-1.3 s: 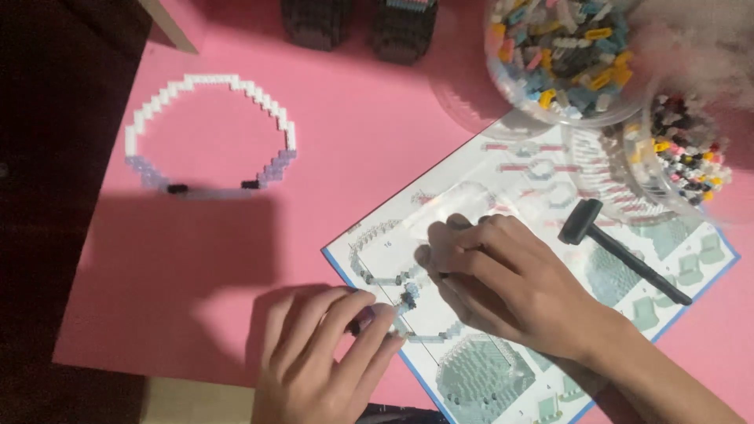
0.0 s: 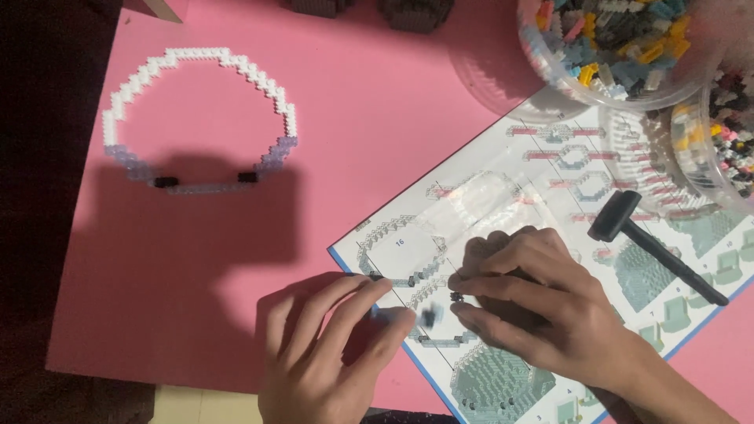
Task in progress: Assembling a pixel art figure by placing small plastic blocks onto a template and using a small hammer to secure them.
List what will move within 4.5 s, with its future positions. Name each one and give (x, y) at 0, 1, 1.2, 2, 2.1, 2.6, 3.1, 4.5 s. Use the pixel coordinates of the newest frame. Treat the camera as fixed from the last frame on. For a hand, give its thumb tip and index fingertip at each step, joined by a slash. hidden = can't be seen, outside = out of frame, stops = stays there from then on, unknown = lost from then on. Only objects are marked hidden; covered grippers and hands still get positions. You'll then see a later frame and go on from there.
small black hammer: (652, 245) (652, 245) (652, 245) (652, 245) (652, 245) (652, 245) (652, 245) (482, 331)
tiny black block: (456, 297) (452, 301) (452, 302) (439, 306) (439, 305) (439, 304) hidden hidden
left hand: (374, 298)/(406, 312) (372, 295)/(404, 314) (393, 301)/(405, 313) (385, 298)/(402, 315) (379, 297)/(401, 316) (382, 297)/(402, 316) (385, 301)/(401, 318) (376, 303)/(394, 330)
right hand: (462, 316)/(457, 285) (458, 317)/(452, 293) (455, 323)/(452, 290) (454, 315)/(447, 303) (451, 316)/(446, 307) (453, 312)/(445, 300) (443, 316)/(442, 294) (509, 352)/(527, 352)

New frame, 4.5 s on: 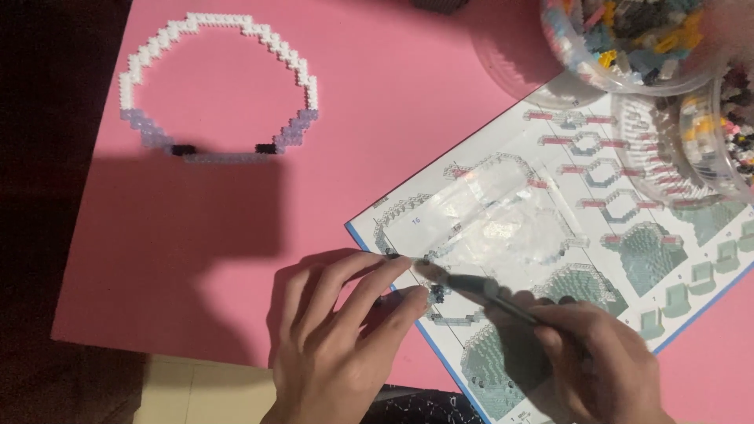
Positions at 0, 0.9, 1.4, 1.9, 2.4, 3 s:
small black hammer: (501, 303) (595, 274) (615, 272) (654, 275) stops
short lavender and black block strip: (426, 296) (421, 292) (428, 285) (438, 286) stops
left hand: (399, 272)/(417, 299) (415, 280)/(416, 291) (430, 292)/(426, 284) (447, 314)/(412, 234) (443, 308)/(413, 235) (441, 300)/(414, 239)
right hand: (521, 328)/(539, 328) (613, 287)/(627, 290) (664, 273)/(681, 265) (753, 107)/outside (611, 38)/(599, 16) (596, 45)/(590, 31)

